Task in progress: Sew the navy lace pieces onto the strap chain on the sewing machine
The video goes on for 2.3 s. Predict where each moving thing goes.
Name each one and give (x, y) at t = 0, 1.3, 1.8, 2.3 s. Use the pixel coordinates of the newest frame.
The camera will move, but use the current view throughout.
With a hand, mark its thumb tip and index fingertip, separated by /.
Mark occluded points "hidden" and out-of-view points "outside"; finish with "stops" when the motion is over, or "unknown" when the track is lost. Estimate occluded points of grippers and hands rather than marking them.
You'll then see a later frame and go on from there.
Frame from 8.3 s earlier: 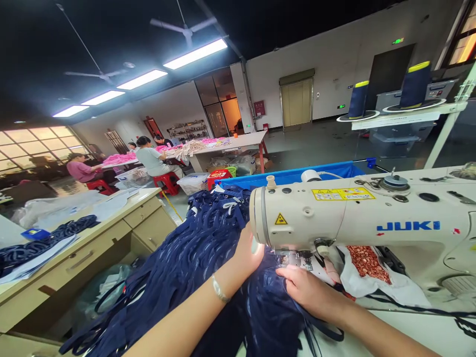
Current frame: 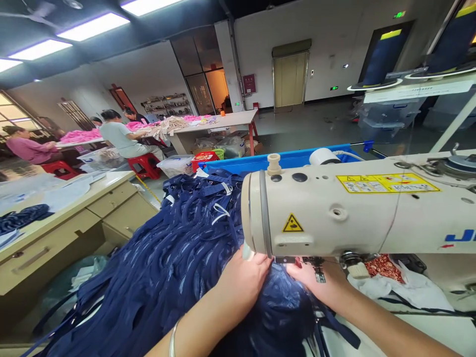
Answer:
navy lace bra piece: (283, 302) (272, 295) (281, 299) (283, 300)
left hand: (265, 267)/(273, 265) (246, 248)/(251, 241) (268, 274)/(273, 268) (265, 268)/(279, 260)

